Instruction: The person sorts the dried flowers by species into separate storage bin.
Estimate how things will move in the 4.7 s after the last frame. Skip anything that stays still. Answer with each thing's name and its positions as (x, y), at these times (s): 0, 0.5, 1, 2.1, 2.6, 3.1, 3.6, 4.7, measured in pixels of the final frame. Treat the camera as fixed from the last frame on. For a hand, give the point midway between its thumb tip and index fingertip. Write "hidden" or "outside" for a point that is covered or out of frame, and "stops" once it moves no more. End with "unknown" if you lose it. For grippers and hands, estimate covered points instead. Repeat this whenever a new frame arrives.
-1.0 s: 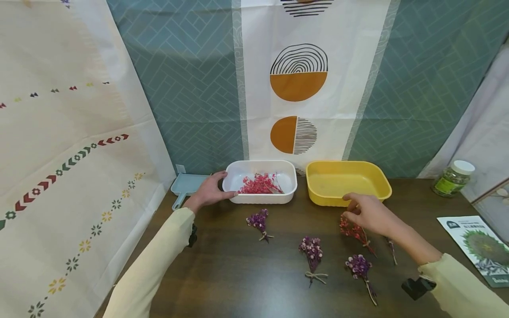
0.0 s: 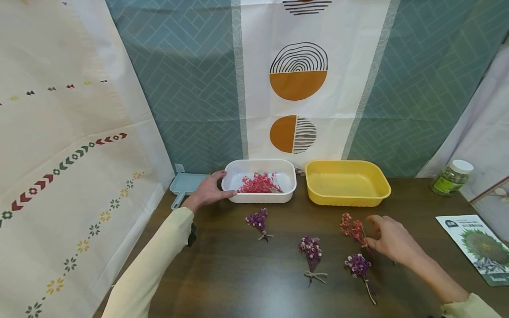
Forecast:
red dried flower bunch: (355, 229) (354, 229) (352, 231) (352, 229) (345, 220) (332, 208) (315, 195) (278, 172)
right hand: (364, 232) (358, 235) (355, 236) (357, 234) (348, 224) (335, 211) (320, 197) (281, 176)

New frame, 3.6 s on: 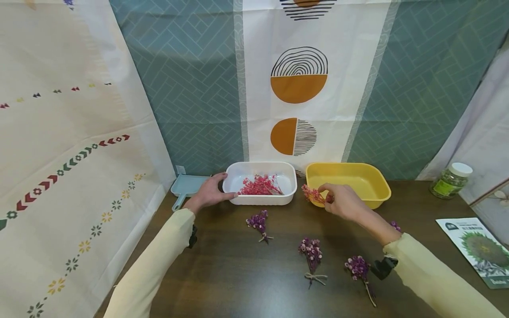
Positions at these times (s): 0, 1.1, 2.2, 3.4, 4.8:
red dried flower bunch: (316, 196) (278, 174) (267, 184) stops
left hand: (228, 185) (229, 185) (229, 185) (228, 182) (254, 220)
right hand: (321, 198) (282, 177) (278, 175) (341, 185) (372, 188)

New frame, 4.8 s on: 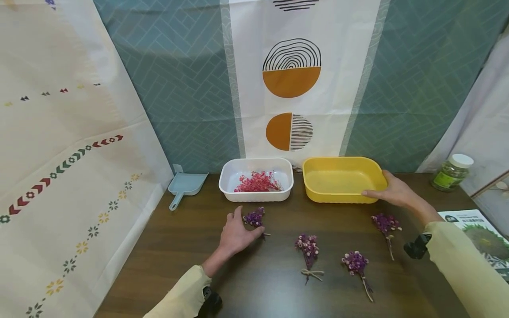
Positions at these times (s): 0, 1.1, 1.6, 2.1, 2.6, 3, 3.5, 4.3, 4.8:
small purple dried flower bunch: (255, 219) (256, 219) (256, 219) (257, 219) (268, 212) (283, 203) (303, 187) (325, 171) (331, 170)
left hand: (249, 218) (255, 222) (253, 224) (254, 222) (265, 216) (280, 205) (301, 189) (322, 173) (327, 172)

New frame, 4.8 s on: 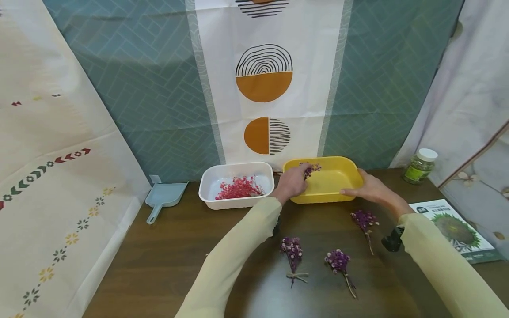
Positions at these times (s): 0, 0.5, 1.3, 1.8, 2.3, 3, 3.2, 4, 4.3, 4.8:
small purple dried flower bunch: (309, 171) (308, 186) stops
purple dried flower bunch with twine bow: (293, 253) (293, 253) (293, 253) (293, 253) (293, 251) (292, 252) (291, 253) (292, 233) (295, 220) (303, 192)
left hand: (306, 173) (302, 173) (288, 226) (288, 248) (292, 252) (290, 253) (290, 253) (292, 232) (295, 219) (302, 191)

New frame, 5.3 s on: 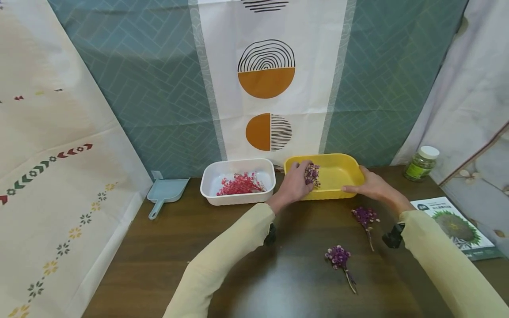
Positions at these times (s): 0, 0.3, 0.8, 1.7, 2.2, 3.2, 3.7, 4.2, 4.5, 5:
purple dried flower bunch with twine bow: (311, 175) (311, 168) (318, 165) (331, 182) stops
left hand: (310, 173) (311, 166) (318, 164) (325, 170) (328, 201) (345, 253) (350, 255) (347, 257) (345, 257) (342, 259)

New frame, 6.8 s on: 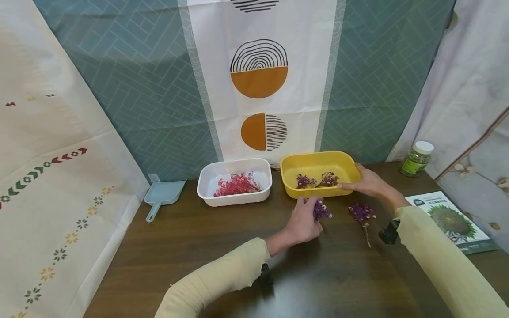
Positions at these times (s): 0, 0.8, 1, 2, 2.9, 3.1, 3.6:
purple dried flower bunch with long stem: (321, 211) (309, 163) (308, 163) (307, 170) stops
left hand: (319, 213) (306, 164) (305, 164) (303, 164) (338, 222) (346, 225) (352, 226)

